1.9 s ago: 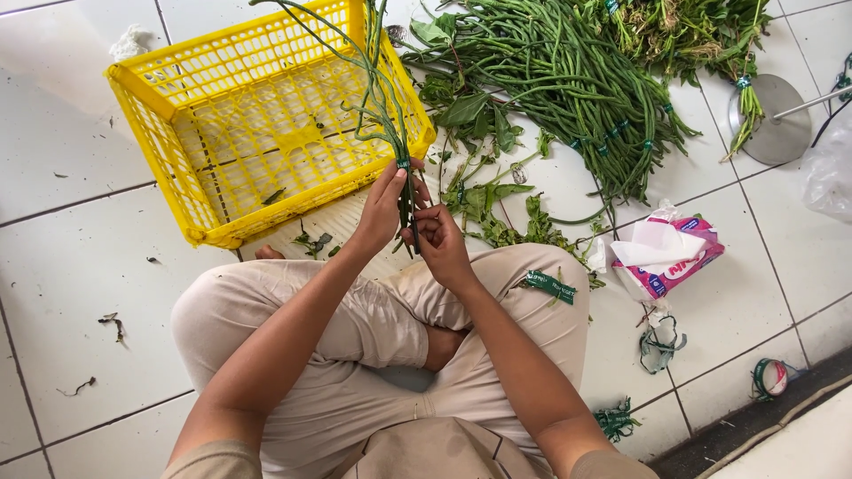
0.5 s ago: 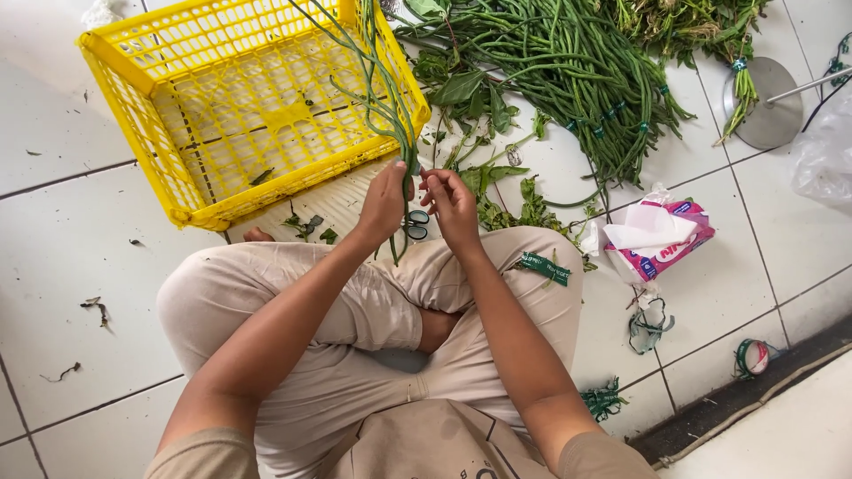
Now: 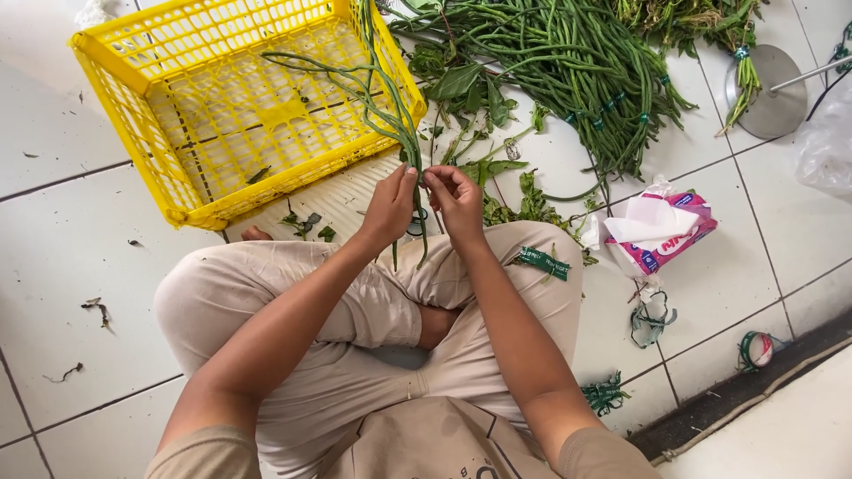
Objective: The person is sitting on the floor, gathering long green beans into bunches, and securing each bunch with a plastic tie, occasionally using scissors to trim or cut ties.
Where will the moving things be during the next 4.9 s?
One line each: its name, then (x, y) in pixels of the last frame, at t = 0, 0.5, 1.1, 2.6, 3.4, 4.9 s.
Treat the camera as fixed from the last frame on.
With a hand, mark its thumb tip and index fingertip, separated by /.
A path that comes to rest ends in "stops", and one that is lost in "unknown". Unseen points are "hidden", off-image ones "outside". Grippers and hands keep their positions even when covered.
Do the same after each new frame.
thin bunch of long green beans: (393, 113) (379, 117) (398, 125) (516, 179) (504, 159) (395, 75)
green printed tape tie: (421, 178) (433, 171) (454, 179) (545, 254) stops
left hand: (411, 166)/(420, 188) (421, 165)/(421, 164) (445, 182)/(440, 181) (546, 256)/(542, 254) (524, 230)/(482, 247) (378, 113)/(406, 132)
right hand: (426, 174)/(425, 172) (449, 169)/(450, 167) (472, 181)/(468, 180) (559, 258)/(555, 249) (569, 236)/(586, 249) (401, 168)/(398, 155)

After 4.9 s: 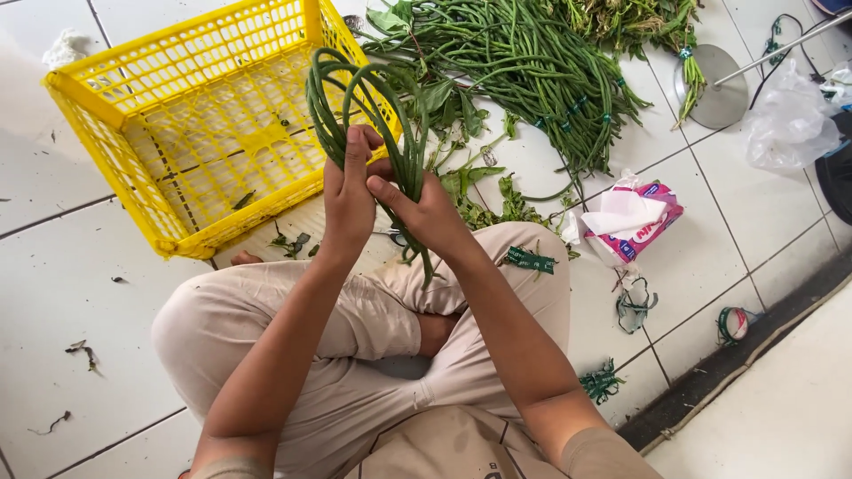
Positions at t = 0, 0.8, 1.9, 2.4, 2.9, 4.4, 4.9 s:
thin bunch of long green beans: (357, 100) (403, 124) (234, 161) (225, 141) stops
large pile of long green beans: (539, 67) (539, 67) (539, 67) (539, 67) (539, 67) (493, 80) (510, 91)
left hand: (344, 136)/(373, 152) (319, 118)/(333, 141) (177, 176)/(183, 180) (210, 162)/(196, 152) (295, 158)/(293, 146) (602, 103)/(588, 86) (577, 128)/(582, 103)
right hand: (372, 186)/(368, 175) (401, 164)/(409, 168) (273, 177)/(217, 108) (270, 203)/(283, 196) (444, 134)/(444, 128) (595, 125)/(585, 126) (609, 129)/(602, 129)

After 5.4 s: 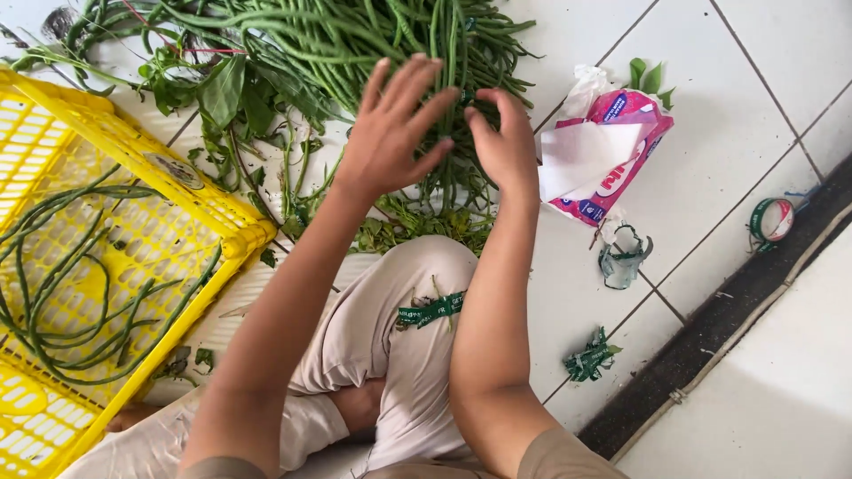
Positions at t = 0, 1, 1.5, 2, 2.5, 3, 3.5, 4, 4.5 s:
thicker bunch of long green beans: hidden (314, 100) (292, 225) (297, 285) (29, 352) (106, 316) (150, 289) (140, 296) (128, 315)
scissors with dark teal handles: (279, 330) (279, 330) (279, 330) (279, 330) (279, 330) (279, 330) (298, 305) (301, 303) (316, 299)
left hand: (445, 138)/(448, 89) (330, 151)/(326, 183) (291, 282)/(324, 310) (234, 408)/(239, 430) (222, 394)/(245, 402) (216, 341)/(236, 332) (236, 317)/(256, 314) (220, 319)/(242, 316) (215, 336)/(237, 330)
right hand: (472, 114)/(481, 97) (449, 105)/(455, 88) (305, 203)/(296, 191) (328, 188)/(322, 180) outside (270, 334)/(273, 338) (309, 314)/(303, 292) (319, 310)/(294, 289) (326, 296)/(308, 276)

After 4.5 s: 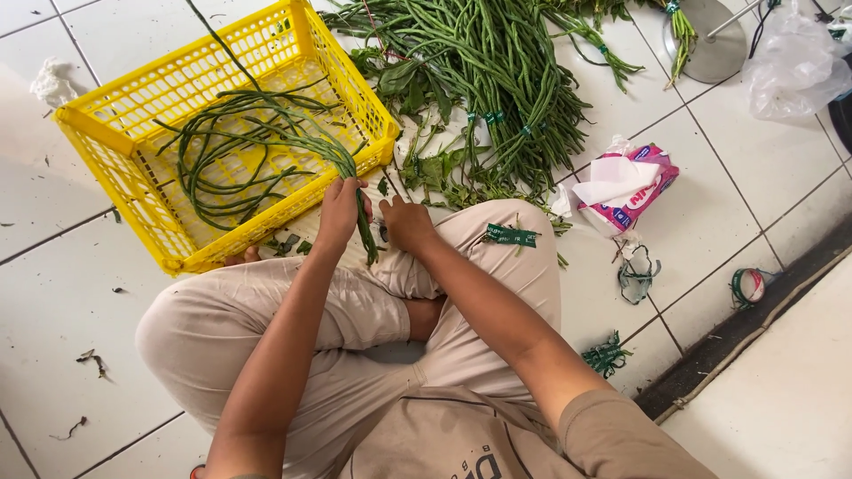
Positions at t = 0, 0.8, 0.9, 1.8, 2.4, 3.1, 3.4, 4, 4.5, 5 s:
thicker bunch of long green beans: (309, 136) (289, 128) (295, 128) (334, 139) (316, 129) (319, 125) stops
scissors with dark teal handles: (386, 229) (391, 207) (397, 199) (387, 228) (375, 215) (379, 210) (382, 213) (377, 217) (365, 221) (368, 217)
green printed tape tie: hidden (321, 177) (327, 181) (370, 196) (338, 178) (339, 168) (341, 165) stops
left hand: (352, 180)/(364, 186) (313, 170)/(338, 170) (319, 174)/(344, 172) (396, 200)/(389, 197) (359, 170)/(356, 180) (330, 169)/(352, 142) (332, 164)/(351, 137) (331, 161)/(343, 135) (335, 165)/(354, 139) (333, 168)/(354, 144)
right hand: (395, 228)/(388, 207) (381, 214)/(396, 211) (386, 202)/(402, 208) (367, 229)/(376, 235) (387, 207)/(360, 201) (382, 220)/(371, 215) (397, 226)/(371, 222) (385, 227)/(379, 226) (358, 239)/(367, 222) (360, 235)/(370, 217)

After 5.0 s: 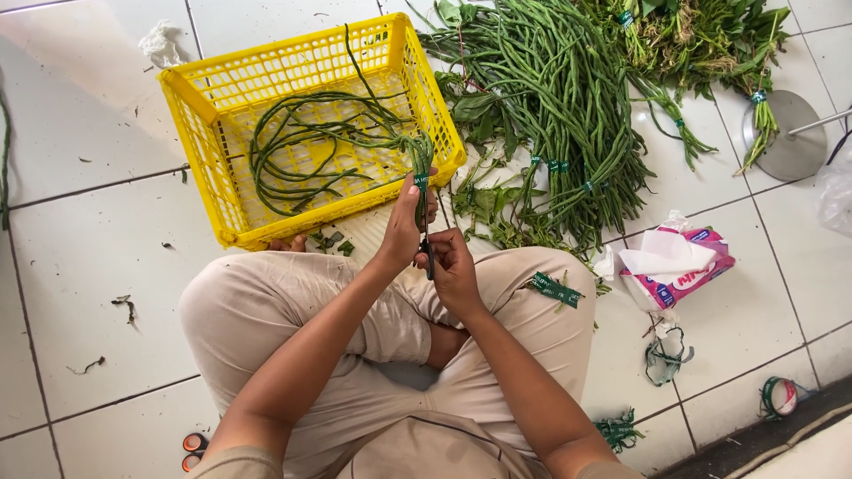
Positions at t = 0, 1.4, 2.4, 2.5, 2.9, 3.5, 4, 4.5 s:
thicker bunch of long green beans: (409, 141) (398, 147) (412, 154) (418, 157) (428, 164) (426, 162) (406, 152) (410, 154)
green printed tape tie: (421, 180) (411, 183) (419, 206) (426, 212) (441, 218) (443, 218) (460, 205) (453, 207)
left hand: (411, 187)/(435, 168) (409, 188)/(429, 171) (412, 191)/(428, 184) (420, 197)/(437, 192) (431, 210)/(439, 198) (443, 228)/(436, 195) (438, 202)/(429, 181) (443, 199)/(433, 182)
right hand: (416, 254)/(427, 239) (427, 238)/(436, 228) (436, 227)/(429, 236) (444, 219)/(432, 230) (449, 215)/(444, 226) (459, 216)/(452, 220) (477, 208)/(474, 213) (469, 210)/(466, 204)

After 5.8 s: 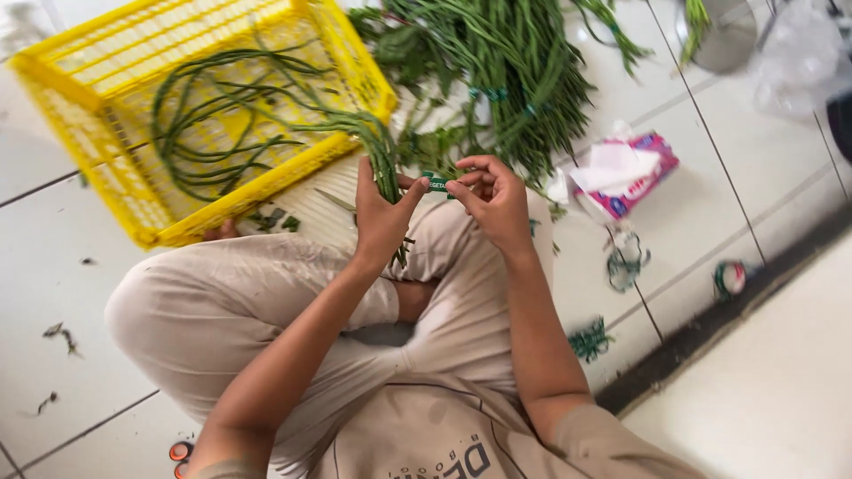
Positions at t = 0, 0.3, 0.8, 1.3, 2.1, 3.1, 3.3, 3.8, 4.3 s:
thicker bunch of long green beans: (353, 125) (395, 142) (433, 143) (432, 108) (313, 114) (304, 135) (247, 99) outside outside
green printed tape tie: (438, 182) (503, 216) (538, 226) (528, 228) stops
left hand: (422, 179)/(392, 157) (481, 207)/(450, 185) (511, 223)/(481, 194) (492, 152)/(452, 145) (300, 179)/(309, 166) (281, 207)/(280, 213) (222, 188)/(246, 186) (304, 132)/(315, 147) (269, 91)/(286, 125)
right hand: (449, 186)/(461, 164) (508, 217)/(518, 202) (534, 231)/(554, 216) (541, 187)/(542, 192) (354, 112)/(355, 117) (312, 114)/(320, 119) (316, 130)/(341, 161) (369, 75)/(377, 69) (383, 66)/(380, 63)

